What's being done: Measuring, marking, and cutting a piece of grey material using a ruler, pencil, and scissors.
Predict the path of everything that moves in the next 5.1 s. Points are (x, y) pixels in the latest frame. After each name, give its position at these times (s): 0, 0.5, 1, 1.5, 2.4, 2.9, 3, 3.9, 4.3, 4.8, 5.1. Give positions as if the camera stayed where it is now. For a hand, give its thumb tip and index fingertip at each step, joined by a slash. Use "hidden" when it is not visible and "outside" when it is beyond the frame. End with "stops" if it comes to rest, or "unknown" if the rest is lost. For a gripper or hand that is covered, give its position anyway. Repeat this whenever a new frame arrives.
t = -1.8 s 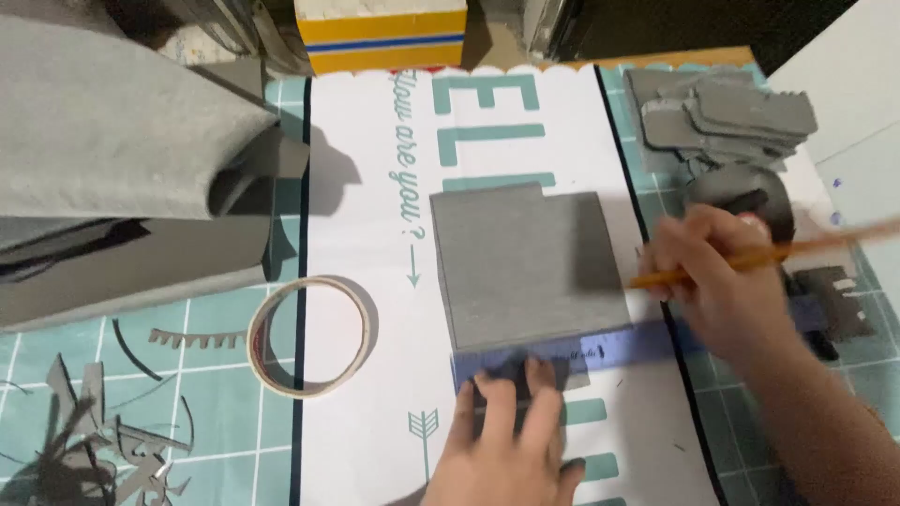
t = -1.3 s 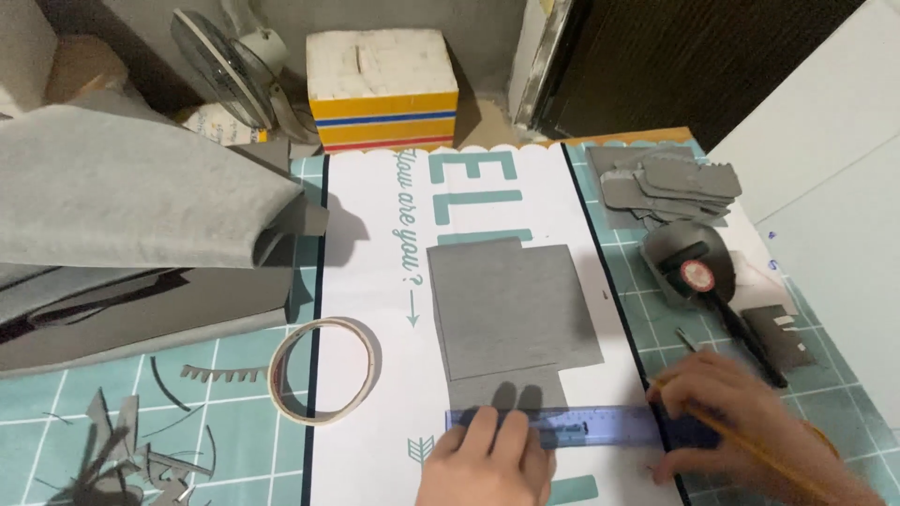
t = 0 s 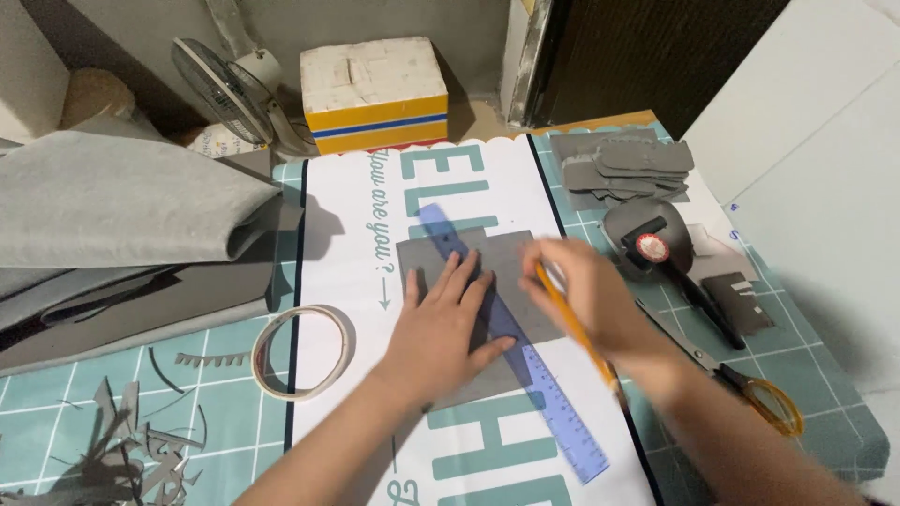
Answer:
orange pencil: (579, 333) (583, 312) (582, 313) (588, 294) (606, 277) (570, 269) (571, 270) (613, 308) (614, 297) (578, 272) (568, 273)
left hand: (511, 342)/(489, 277) (500, 342)/(478, 261) stops
right hand: (529, 283)/(530, 279) (522, 271)/(524, 262) (520, 270)/(526, 267) (517, 249)/(530, 244) (554, 228)/(552, 242) (521, 249)/(523, 252) (523, 249)/(522, 254) (554, 302)/(562, 310) (558, 307)/(567, 330) (516, 247)/(517, 252) (509, 251)/(512, 255)

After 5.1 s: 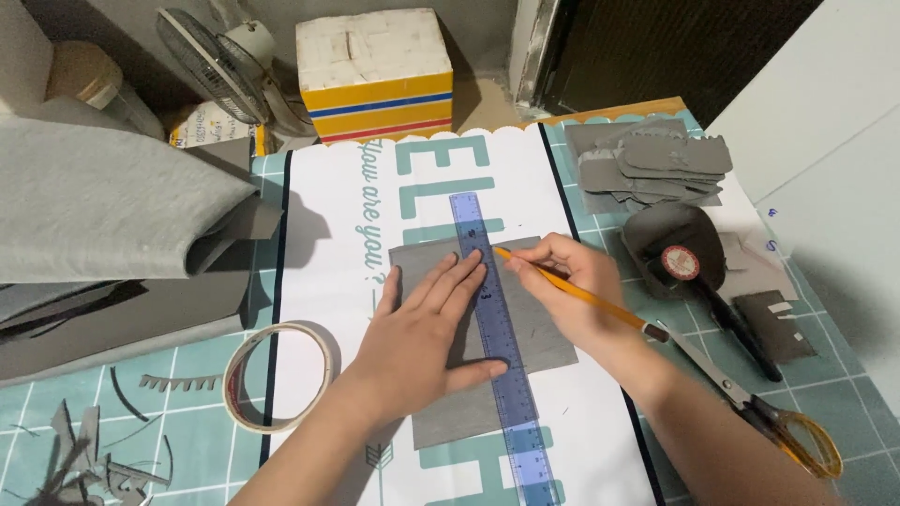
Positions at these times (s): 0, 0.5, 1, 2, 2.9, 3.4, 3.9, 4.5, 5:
transparent blue ruler: (501, 354) (502, 352) (502, 354) (472, 351) (527, 276) (543, 307) (573, 255) (590, 356) (569, 347)
orange pencil: (579, 292) (611, 292) (609, 287) (552, 401) (670, 320) (683, 326) (717, 298) (697, 318) (690, 326)
notched piece of grey material: (477, 337) (477, 337) (477, 337) (477, 337) (463, 323) (456, 342) (469, 376) (472, 426) (478, 418)
left hand: (506, 365)/(481, 268) (504, 364)/(480, 269) (505, 366)/(480, 268) (453, 343)/(432, 345) (505, 466)/(477, 402) (498, 421)/(502, 410) (520, 441)/(513, 436) (498, 417)/(495, 404) (476, 410)/(474, 379)
right hand: (512, 264)/(515, 269) (535, 252)/(548, 307) (527, 281)/(545, 346) (526, 390)/(539, 356) (601, 297)/(634, 292) (594, 302)/(656, 302) (638, 239)/(686, 267) (621, 343)/(666, 315) (618, 341)/(661, 315)

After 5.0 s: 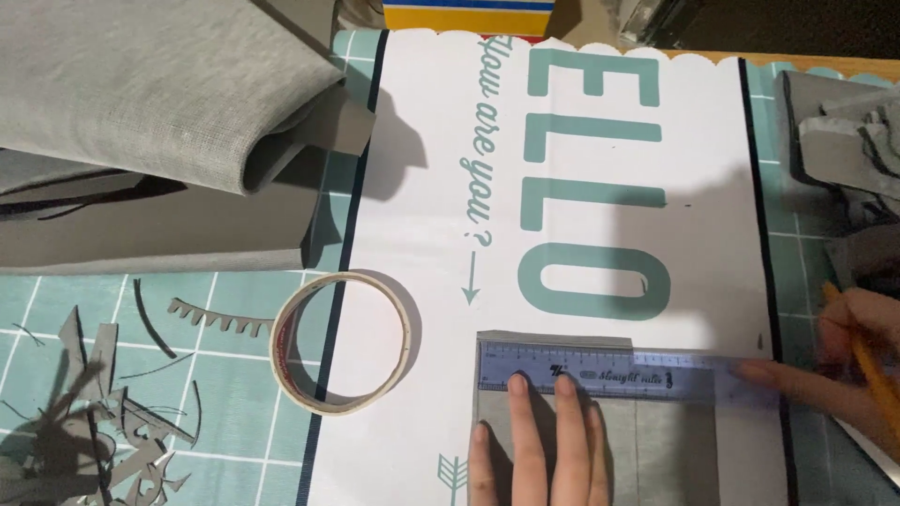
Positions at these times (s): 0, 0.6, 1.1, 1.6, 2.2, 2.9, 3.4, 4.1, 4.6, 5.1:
transparent blue ruler: (710, 378) (702, 373) (701, 372) (697, 372) (697, 370) (695, 369) (724, 367) outside (839, 233) (796, 301)
orange pencil: (877, 387) (866, 390) (852, 410) (842, 405) (845, 407) (843, 404) (899, 413) outside outside outside
notched piece of grey material: (591, 453) (587, 448) (584, 450) (580, 449) (583, 449) (582, 449) (595, 459) (586, 464) (578, 401) (582, 375)
left hand: (593, 444)/(598, 403) (581, 434)/(585, 401) (590, 433)/(590, 406) (577, 417)/(575, 386) (577, 426)/(585, 383) (573, 431)/(583, 384) (588, 436)/(600, 390) outside/(677, 477) outside/(656, 473) outside/(702, 473)
right hand: (751, 372)/(829, 358) (755, 368)/(781, 362) (723, 374)/(818, 362) (719, 369)/(819, 356) (723, 373)/(811, 353) (721, 368)/(812, 352) (746, 362)/(836, 344) outside outside (862, 292)/outside

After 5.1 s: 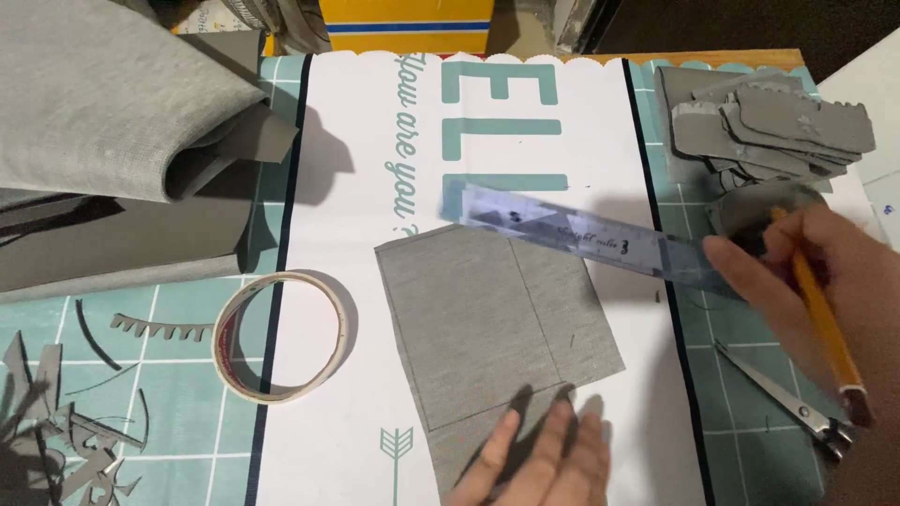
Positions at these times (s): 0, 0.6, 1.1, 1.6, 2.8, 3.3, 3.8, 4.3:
transparent blue ruler: (661, 256) (582, 161) (828, 179) (632, 190) (629, 252) (670, 304) stops
orange pencil: (821, 316) (751, 370) (773, 314) (734, 331) (673, 345) (718, 319) stops
notched piece of grey material: (499, 344) (509, 364) (510, 363) (506, 375) (501, 379) (504, 395) (485, 401) (516, 366)
scissors with amber handles: (827, 433) (827, 433) (827, 433) (827, 433) (827, 433) (827, 433) (808, 417) outside
left hand: (580, 468)/(598, 412) outside/(561, 468) (510, 482)/(553, 450) (565, 484)/(571, 495) (479, 347)/(441, 234) (450, 370)/(418, 244) (418, 343)/(426, 316) (420, 331)/(418, 293)
right hand: (719, 245)/(774, 270) (623, 348)/(605, 413) (694, 249)/(662, 278) (615, 331)/(664, 298) (642, 333)/(675, 272) (791, 310)/(750, 265) (873, 498)/(886, 478) outside/(899, 503)

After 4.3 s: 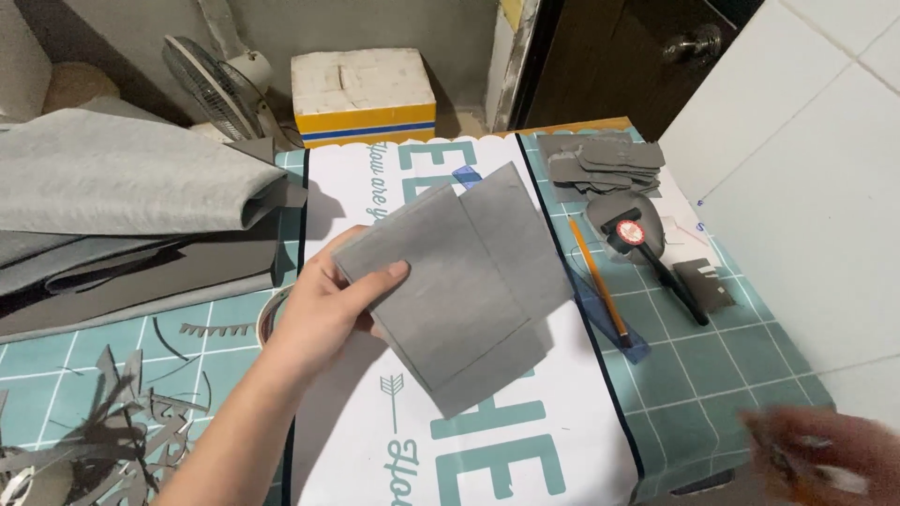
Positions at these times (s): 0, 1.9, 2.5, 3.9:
notched piece of grey material: (457, 285) (405, 245) (442, 274) (435, 282)
scissors with amber handles: (795, 471) (630, 421) (559, 430) (549, 411)
left hand: (402, 267)/(399, 254) (431, 275)/(428, 265) (462, 322)/(456, 305) (457, 325)/(460, 322)
right hand: (770, 490)/(761, 401) (571, 420)/(551, 445) (554, 463)/(551, 472) (560, 432)/(556, 436)

